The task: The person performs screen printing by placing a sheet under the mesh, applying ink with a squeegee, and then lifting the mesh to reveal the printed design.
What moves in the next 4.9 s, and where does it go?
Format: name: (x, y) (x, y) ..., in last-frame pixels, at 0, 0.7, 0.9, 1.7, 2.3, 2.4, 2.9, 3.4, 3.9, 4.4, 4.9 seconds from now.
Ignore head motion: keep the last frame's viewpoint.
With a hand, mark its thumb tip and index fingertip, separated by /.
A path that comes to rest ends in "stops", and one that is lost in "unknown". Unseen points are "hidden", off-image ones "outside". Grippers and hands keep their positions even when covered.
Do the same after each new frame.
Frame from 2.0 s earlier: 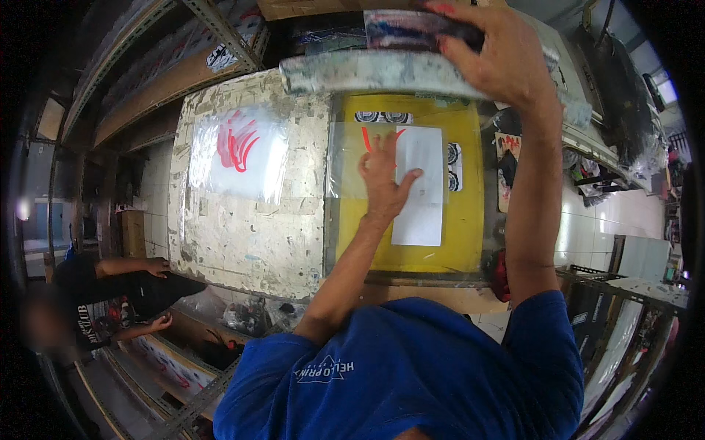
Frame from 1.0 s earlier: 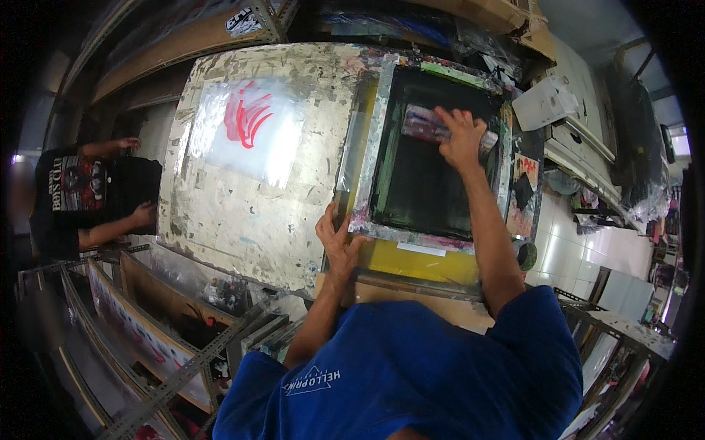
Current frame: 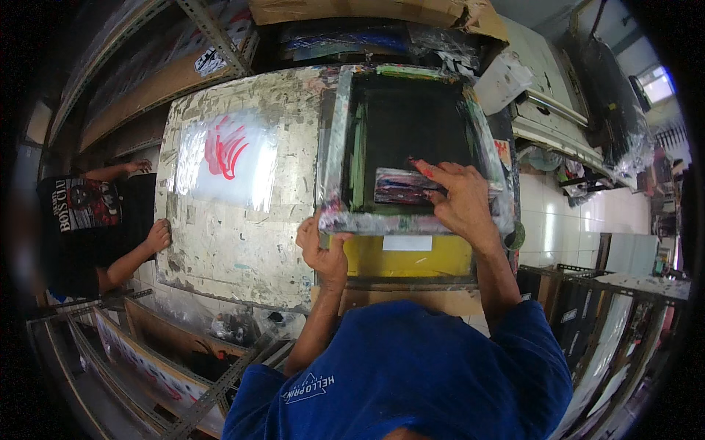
ink-stained screen printing frame: (411, 145) (440, 67) (438, 62) (405, 45) (406, 43) (406, 43) (427, 49) (423, 59) (411, 148) (407, 156) (405, 158)
ink-stained squeegee: (430, 188) (428, 23) (426, 18) (426, 7) (425, 6) (424, 6) (425, 12) (414, 21) (421, 192) (413, 165) (410, 79)
clear plastic sheet with red design: hidden (401, 171) (408, 167) (212, 227) (154, 296) (154, 296) hidden hidden hidden hidden hidden
clear plastic sheet with red design: hidden hidden hidden hidden (312, 188) (331, 187) (377, 168) (377, 170) hidden hidden hidden
left hand: (340, 231)/(319, 213) (336, 193)/(326, 193) (331, 186)/(330, 191) (254, 193)/(241, 186) (341, 201)/(329, 184) (364, 208)/(352, 184) (408, 198)/(403, 171) (408, 187)/(400, 157) (357, 235)/(329, 207) (354, 247)/(333, 226) (354, 249)/(331, 226)
right hand: (431, 191)/(420, 157) (434, 24)/outside (433, 18)/outside (439, 18)/outside (441, 13)/outside (439, 11)/outside (435, 9)/outside (436, 17)/(435, 2) (416, 201)/(408, 172) (413, 176)/(400, 146) (407, 85)/(395, 67)

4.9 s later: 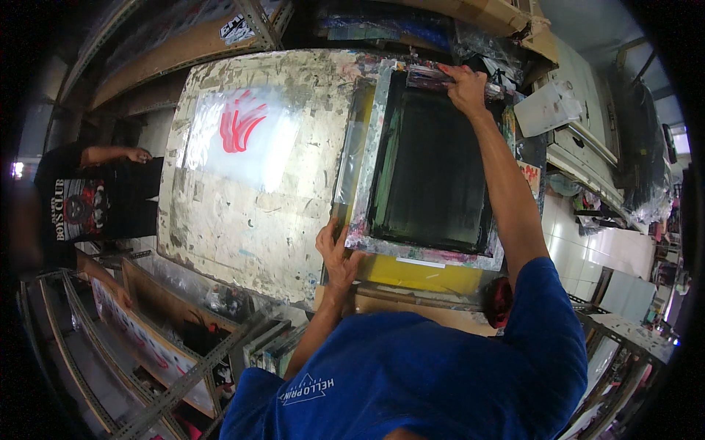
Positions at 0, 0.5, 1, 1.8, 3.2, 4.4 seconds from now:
ink-stained screen printing frame: (434, 165) (441, 162) (497, 120) (494, 72) (477, 54) (495, 74)
ink-stained squeegee: (452, 81) (447, 168) (504, 70) hidden (523, 25) hidden
clear plastic sheet with red design: hidden hidden (412, 177) (409, 177) (122, 306) hidden
clear plastic sheet with red design: hidden hidden hidden hidden (353, 182) (400, 172)
left hand: (366, 251)/(346, 225) (360, 244)/(340, 222) (356, 175)/(323, 155) (331, 187)/(331, 186) (376, 211)/(369, 188) (430, 206)/(429, 178)
right hand: (448, 87)/(439, 66) (461, 177)/(459, 144) (528, 92)/(520, 52) (547, 44)/(528, 6) (549, 45)/(531, 8) (542, 46)/(526, 18)

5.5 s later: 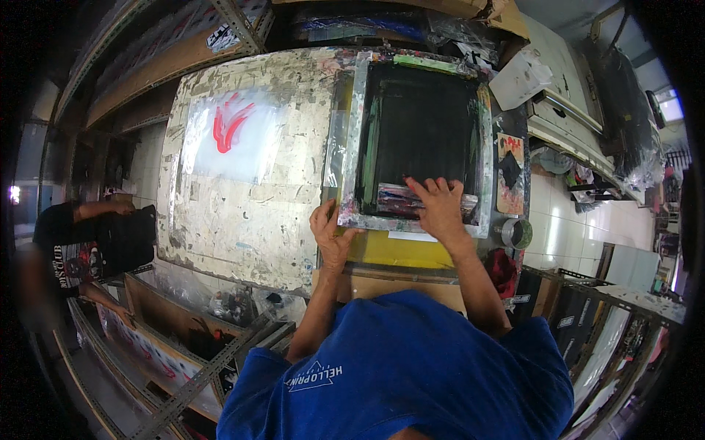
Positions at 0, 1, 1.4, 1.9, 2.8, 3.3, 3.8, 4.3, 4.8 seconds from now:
ink-stained screen printing frame: (421, 141) (419, 144) (434, 125) (464, 65) (438, 38) (433, 35) (449, 35) (456, 42) (458, 55)
ink-stained squeegee: (425, 201) (425, 71) (443, 166) (450, 18) (467, 6) outside outside (452, 1) (454, 11)
clear plastic sheet with red design: hidden hidden hidden (412, 161) (217, 218) (105, 278) hidden hidden hidden
clear plastic sheet with red design: hidden hidden hidden hidden hidden (257, 155) (365, 168) (388, 155) (390, 155)
left hand: (361, 228)/(342, 206) (356, 232)/(336, 211) (336, 189)/(317, 170) (338, 180)/(326, 176) (231, 199)/(219, 197) (298, 171)/(295, 166) (401, 186)/(394, 158) (423, 178)/(422, 150) (430, 168)/(421, 134)
right hand: (420, 210)/(409, 180) (437, 83)/(430, 60) (450, 168)/(440, 131) (480, 26)/outside (497, 17)/outside (493, 16)/outside (487, 10)/outside (486, 14)/outside (483, 24)/outside

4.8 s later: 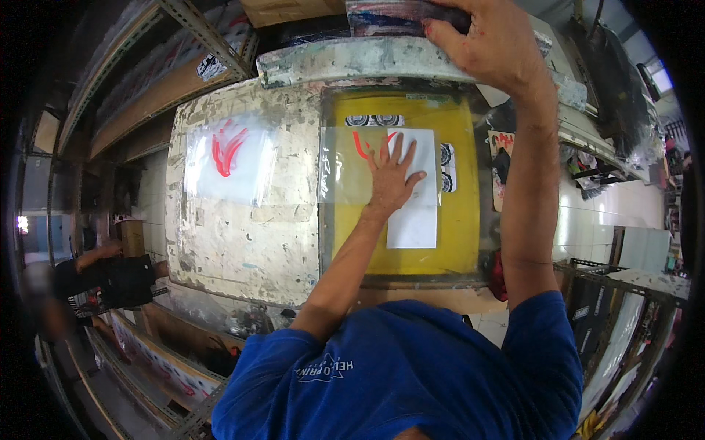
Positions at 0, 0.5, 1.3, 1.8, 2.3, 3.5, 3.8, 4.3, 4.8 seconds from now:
ink-stained screen printing frame: (416, 62) (410, 146) (409, 148) (408, 145) (417, 95) (402, 33) (400, 33) (403, 39) (413, 40)
ink-stained squeegee: (405, 18) (422, 196) (412, 77) (408, 139) (428, 55) outside outside outside (413, 1)
clear plastic sheet with red design: hidden hidden hidden hidden hidden (229, 160) (236, 165) (349, 184) (378, 165)
left hand: (420, 174)/(408, 142) (363, 238)/(335, 212) (365, 245)/(338, 225) (358, 239)/(330, 220) (334, 180)/(310, 171) (264, 179)/(252, 170) (271, 182)/(268, 182) (386, 205)/(378, 180) (419, 188)/(412, 160)
right hand: (435, 25)/(423, 2) (418, 199)/(410, 173) (413, 81)/(398, 65) (427, 146)/(417, 117) (444, 68)/(432, 27) (443, 5)/outside (440, 3)/outside (424, 2)/outside (431, 1)/outside

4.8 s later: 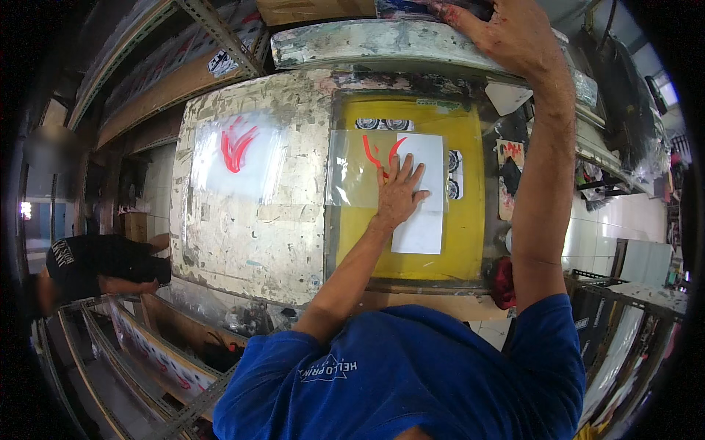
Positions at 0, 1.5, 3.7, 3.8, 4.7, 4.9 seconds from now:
ink-stained screen printing frame: (430, 46) (418, 153) (433, 47) (429, 47) (403, 36) (413, 33)
ink-stained squeegee: (432, 8) (427, 184) (426, 7) (424, 7) outside outside
clear plastic sheet with red design: (388, 168) hidden (382, 174) (371, 174) (178, 199) (178, 199)
left hand: (426, 193)/(421, 165) (366, 247)/(344, 224) (339, 192)/(337, 193) (325, 196)/(324, 196) (280, 169)/(261, 151) (272, 164)/(261, 149)
right hand: (450, 8)/outside (424, 194)/(411, 165) (450, 8)/outside (449, 8)/outside (455, 11)/outside (472, 15)/outside

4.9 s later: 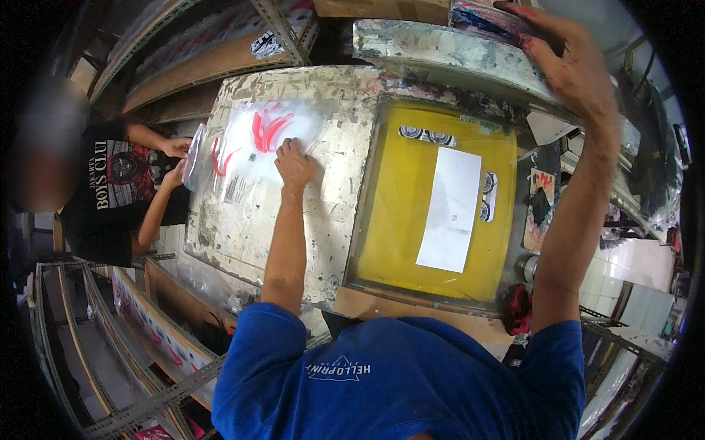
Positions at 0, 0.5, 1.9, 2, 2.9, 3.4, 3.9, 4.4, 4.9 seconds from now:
ink-stained screen printing frame: (478, 55) (474, 63) (495, 73) (494, 73) (478, 143) (453, 169) (451, 171) (452, 170) (479, 150)
ink-stained squeegee: (502, 22) (497, 27) (493, 29) (492, 29) (482, 131) (452, 229) (467, 114) (457, 120) (486, 140)
clear plastic sheet with red design: hidden (269, 141) (423, 183) (423, 183) (434, 204) stops
stack of clear sheets with red designs: (271, 141) (267, 142) (311, 175) stops
left hand: (304, 158)/(295, 141) (295, 150)/(292, 143) (447, 213)/(451, 185) (448, 209)/(453, 181) (419, 207)/(358, 152) (391, 253)/(372, 227) (386, 257)/(370, 231) (387, 254)/(369, 231) (375, 182)/(347, 158)
right hand: (537, 50)/(519, 23) (529, 50)/(514, 28) (521, 37)/(507, 16) (521, 39)/(507, 19) (490, 147)/(492, 109) (448, 236)/(439, 204) (466, 121)/(455, 95) (474, 129)/(468, 104) (495, 157)/(496, 110)

